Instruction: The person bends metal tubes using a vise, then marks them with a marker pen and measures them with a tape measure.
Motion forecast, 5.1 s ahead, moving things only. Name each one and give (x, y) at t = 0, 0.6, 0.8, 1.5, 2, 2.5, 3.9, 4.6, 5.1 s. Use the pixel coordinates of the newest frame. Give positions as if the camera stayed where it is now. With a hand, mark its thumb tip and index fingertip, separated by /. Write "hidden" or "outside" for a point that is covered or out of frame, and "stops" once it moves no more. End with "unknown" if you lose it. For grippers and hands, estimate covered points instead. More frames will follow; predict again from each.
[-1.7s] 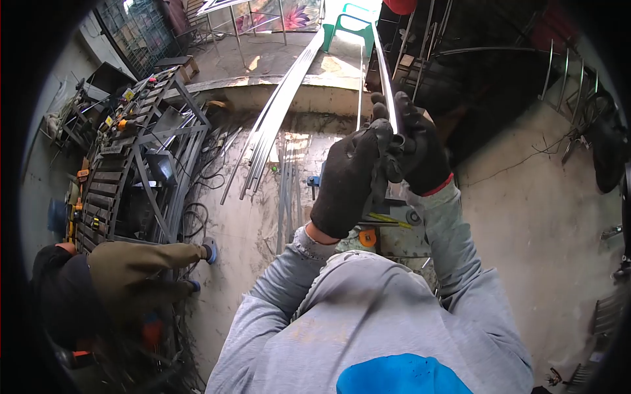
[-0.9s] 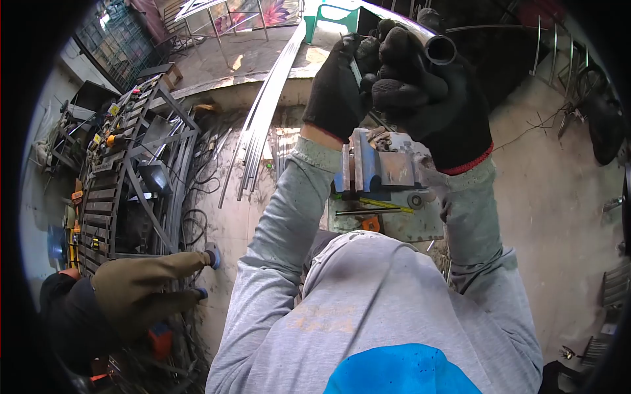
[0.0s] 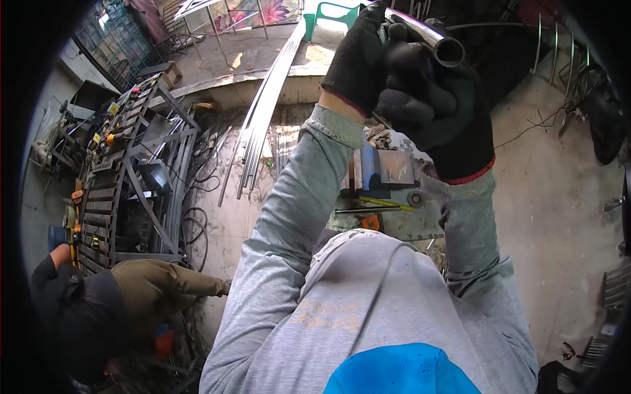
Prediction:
shiny steel tube: (419, 29) (412, 24) (414, 27) (428, 34) (415, 25) (412, 26) (403, 29) (395, 33) (382, 136)
white marker pen: hidden hidden hidden (295, 93) (334, 56) (338, 58) (336, 67) (328, 72) (327, 166)
left hand: (363, 18)/(400, 26) (354, 112)/(361, 104) (340, 111)/(339, 90) (268, 102)/(318, 81) (311, 60)/(366, 48) (346, 62)/(363, 53) (349, 71)/(361, 60) (330, 82)/(354, 68) (325, 170)/(339, 157)
right hand: (439, 55)/(391, 42) (445, 49)/(391, 32) (441, 46)/(388, 33) (443, 49)/(403, 40) (418, 71)/(395, 43) (436, 56)/(395, 38) (396, 99)/(391, 58) (403, 93)/(389, 71) (395, 149)/(369, 150)

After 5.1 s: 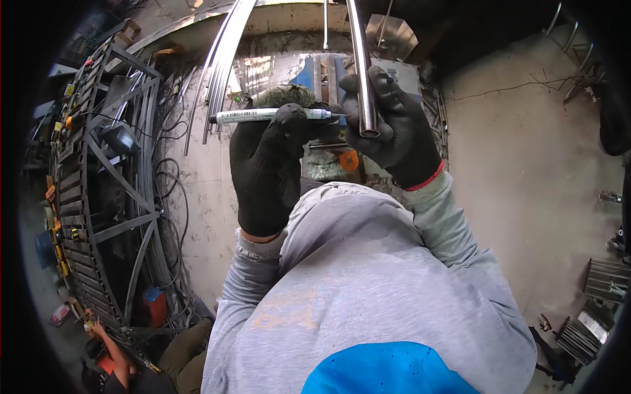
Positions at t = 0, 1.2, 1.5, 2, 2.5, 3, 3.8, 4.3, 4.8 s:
shiny steel tube: (361, 67) (375, 95) (374, 95) (373, 96) (372, 96) (373, 96) (376, 94) (398, 51) (402, 25)
white marker pen: (276, 115) (328, 136) (328, 135) (323, 138) (322, 139) (321, 138) (321, 148) (315, 168) (330, 160)
left hand: (273, 121)/(294, 100) (356, 146)/(350, 136) (356, 142)/(353, 139) (354, 150)/(358, 140) (353, 149)/(350, 135) (351, 150)/(350, 133) (352, 152)/(347, 138) (316, 162)/(338, 133) (281, 160)/(349, 125)
right hand: (379, 87)/(341, 86) (364, 151)/(357, 130) (360, 148)/(357, 128) (359, 147)/(355, 131) (361, 147)/(355, 134) (354, 151)/(354, 133) (364, 146)/(357, 126) (369, 114)/(396, 85) (373, 97)/(391, 65)

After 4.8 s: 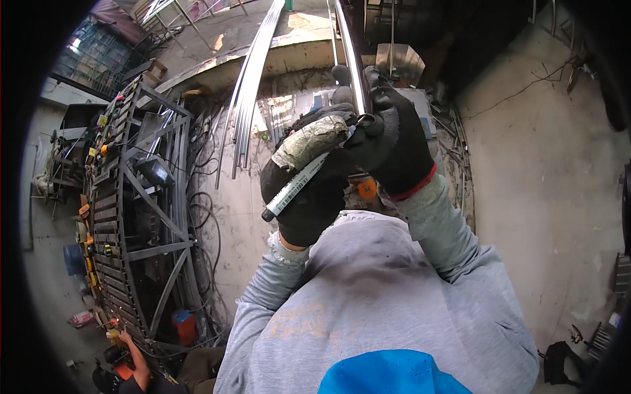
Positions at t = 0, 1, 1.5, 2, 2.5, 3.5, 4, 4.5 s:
shiny steel tube: (352, 59) (350, 59) (350, 60) (349, 55) (350, 42) (344, 29) (344, 31) (344, 35)
white marker pen: (303, 178) (304, 178) (279, 166) (245, 162) (255, 114) (271, 104) (272, 106) (273, 108)
left hand: (267, 181)/(314, 151) (292, 173)/(324, 139) (292, 164)/(285, 139) (253, 146)/(267, 129) (276, 107)/(283, 90) (304, 100)/(293, 78) (271, 107)/(279, 89) (309, 111)/(304, 93)
right hand: (341, 125)/(350, 95) (345, 123)/(349, 100) (374, 77)/(350, 79) (368, 74)/(350, 73) (362, 36)/(332, 45) (314, 80)/(333, 22) (315, 81)/(336, 26) (315, 85)/(336, 31)

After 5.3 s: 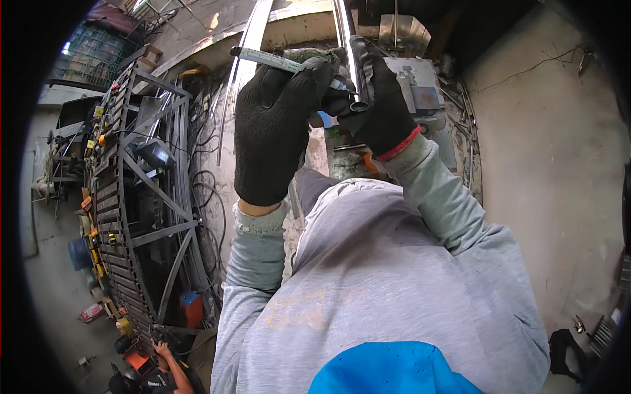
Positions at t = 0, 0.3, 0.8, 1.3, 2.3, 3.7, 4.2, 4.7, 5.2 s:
shiny steel tube: (349, 53) (354, 69) (352, 64) (348, 60) (338, 62) (334, 86) (345, 68) stops
white marker pen: (291, 67) (300, 95) (306, 103) (305, 106) (298, 109) (277, 152) (292, 137) (338, 135) (345, 132)
left hand: (305, 71)/(322, 65) (328, 97)/(333, 97) (334, 106)/(337, 109) (334, 109)/(337, 104) (333, 121)/(334, 111) (283, 149)/(293, 148) (300, 134)/(314, 133) (355, 132)/(359, 122) (355, 132)/(359, 121)
right hand: (323, 96)/(340, 52) (335, 100)/(341, 75) (346, 99)/(340, 86) (342, 102)/(339, 85) (337, 101)/(338, 82) (348, 156)/(333, 143) (383, 131)/(369, 118) (398, 117)/(387, 111) (382, 125)/(375, 115)

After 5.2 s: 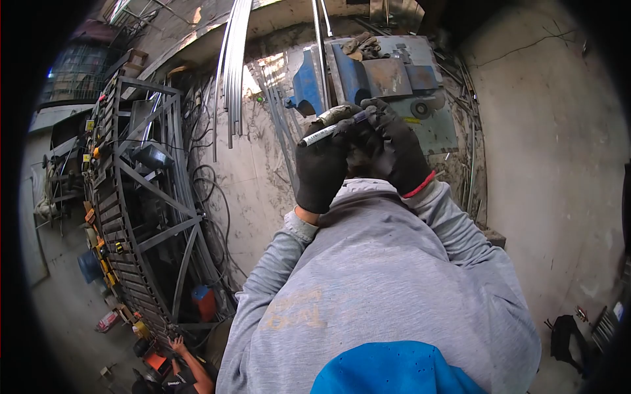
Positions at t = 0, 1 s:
white marker pen: (333, 129) (413, 164)
left hand: (343, 129)/(347, 115) (273, 205)/(266, 199)
right hand: (373, 118)/(365, 107) (413, 171)/(423, 173)

